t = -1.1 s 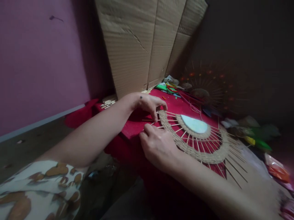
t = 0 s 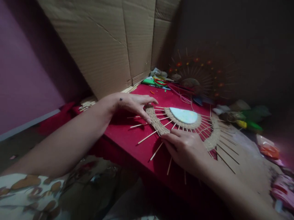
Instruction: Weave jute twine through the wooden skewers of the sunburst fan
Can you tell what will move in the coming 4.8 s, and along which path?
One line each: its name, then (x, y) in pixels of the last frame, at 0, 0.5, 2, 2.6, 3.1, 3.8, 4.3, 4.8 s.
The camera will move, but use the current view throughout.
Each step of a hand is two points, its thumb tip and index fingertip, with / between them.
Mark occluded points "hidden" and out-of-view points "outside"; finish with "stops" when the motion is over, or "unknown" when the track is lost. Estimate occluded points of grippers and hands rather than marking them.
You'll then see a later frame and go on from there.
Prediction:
woven skewer sunburst fan with white center: (182, 128) (182, 128) (181, 128) (182, 127) (188, 129) (187, 129) (191, 133) (191, 132)
jute twine: (159, 134) (154, 143) (173, 144) (175, 148) (177, 149) (181, 160) (176, 177) (180, 179)
left hand: (148, 120)/(157, 104) (151, 124)/(158, 107) (151, 122)/(157, 104) (153, 118)/(157, 103) (174, 142)/(177, 134) (181, 145)/(182, 132) (183, 145)/(183, 145) (173, 160)/(169, 164)
right hand: (167, 138)/(162, 139) (163, 151)/(159, 156) (183, 151)/(175, 149) (184, 153)/(176, 153) (185, 153)/(177, 153) (190, 169)/(187, 172) (190, 188)/(185, 193) (194, 197)/(187, 196)

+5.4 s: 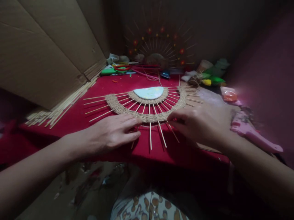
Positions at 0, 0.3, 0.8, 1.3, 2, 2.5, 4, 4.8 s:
woven skewer sunburst fan with white center: (149, 105) (149, 105) (151, 104) (151, 104) (151, 104) (151, 104) (150, 99) (142, 99)
jute twine: (163, 123) (168, 121) (169, 121) (173, 124) (177, 144) (178, 133) (184, 112) (183, 107)
left hand: (129, 134)/(139, 138) (130, 137)/(139, 139) (153, 122)/(153, 112) (153, 121)/(155, 110) (155, 122)/(157, 113) (153, 121)/(154, 111) (167, 113)/(167, 105) (160, 113)/(161, 103)
right hand: (173, 121)/(170, 125) (174, 120)/(173, 124) (174, 121)/(173, 125) (181, 124)/(177, 127) (188, 150)/(190, 156) (189, 134)/(194, 140) (187, 111)/(189, 114) (189, 104)/(188, 107)

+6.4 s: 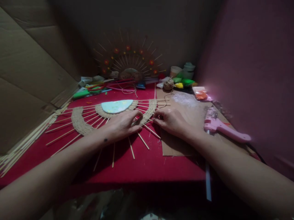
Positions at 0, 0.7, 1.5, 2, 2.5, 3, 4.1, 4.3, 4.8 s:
jute twine: (152, 120) (162, 132) (161, 112) (158, 113) (157, 112) (170, 116) (167, 103) (164, 107) (163, 109)
left hand: (141, 126)/(141, 119) (139, 127)/(139, 116) (139, 131)/(141, 119) (139, 131)/(140, 125) (150, 123)/(148, 116) (148, 119)/(146, 111) (149, 123)/(147, 113) (151, 127)/(150, 117) (158, 116)/(153, 112)
right hand: (154, 119)/(153, 120) (169, 131)/(167, 135) (165, 109)/(165, 112) (158, 111)/(158, 113) (158, 112)/(157, 112) (174, 115)/(174, 117) (170, 103)/(170, 103) (166, 104)/(166, 105) (164, 108)/(163, 108)

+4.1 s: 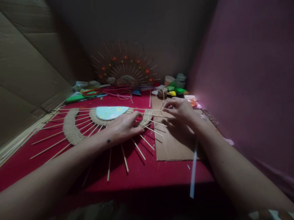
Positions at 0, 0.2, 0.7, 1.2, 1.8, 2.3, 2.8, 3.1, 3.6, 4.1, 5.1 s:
jute twine: (162, 110) (158, 113) (157, 115) (162, 112) (169, 113) (161, 110) (157, 124) (161, 128) (165, 127) (169, 131) (157, 115)
left hand: (144, 129)/(143, 119) (146, 133)/(145, 122) (152, 122)/(148, 118) (155, 121)/(148, 118) (152, 116)/(146, 109) (155, 125)/(150, 119) (157, 128)/(158, 126) (155, 126)/(157, 124) (157, 124)/(155, 125) (155, 121)/(154, 123) (147, 121)/(148, 124)
right hand: (164, 109)/(164, 110) (160, 111)/(160, 111) (158, 114)/(158, 115) (164, 109)/(165, 111) (172, 115)/(174, 117) (162, 107)/(164, 111) (160, 125)/(159, 129) (170, 127)/(165, 131) (172, 126)/(167, 129) (178, 131)/(174, 135) (164, 119)/(161, 122)

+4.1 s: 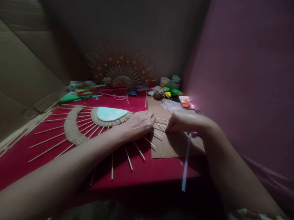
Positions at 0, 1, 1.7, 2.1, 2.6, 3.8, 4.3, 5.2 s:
jute twine: (164, 130) (153, 115) (148, 118) (147, 120) (143, 130) (157, 136) (173, 150) (139, 139)
left hand: (150, 121)/(149, 123) (142, 121)/(143, 124) (143, 126)/(146, 127) (144, 124)/(145, 126) (140, 139)/(139, 143) (155, 151)/(157, 155) (174, 179)/(177, 185) (134, 142)/(132, 148)
right hand: (173, 130)/(169, 134) (160, 119)/(156, 122) (155, 118)/(150, 118) (150, 120)/(149, 120) (152, 120)/(149, 122) (152, 133)/(149, 134) stops

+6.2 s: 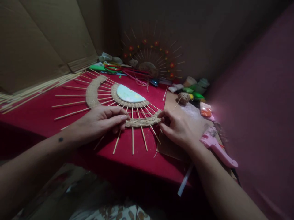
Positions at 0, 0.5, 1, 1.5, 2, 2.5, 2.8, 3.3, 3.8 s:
woven skewer sunburst fan with white center: (127, 107) (125, 108) (125, 109) (126, 110) (127, 110) (126, 110) (126, 109) (125, 109) (122, 110)
jute twine: (131, 122) (128, 127) (124, 129) (128, 135) (135, 156) (119, 137) (113, 129) (106, 123) (100, 123)
left hand: (130, 118)/(125, 126) (126, 122)/(123, 132) (120, 131)/(120, 138) (122, 147)/(126, 152) (125, 173)/(132, 174) (111, 140)/(112, 142) (109, 127)/(111, 128) (103, 122)/(105, 123) (97, 123)/(100, 124)
right hand: (162, 124)/(158, 120) (147, 126)/(141, 128) (142, 124)/(138, 125) (135, 131)/(130, 136) (135, 134)/(132, 137) (135, 129)/(130, 134) (147, 115)/(142, 116) (148, 116)/(144, 116) (144, 122)/(139, 124)

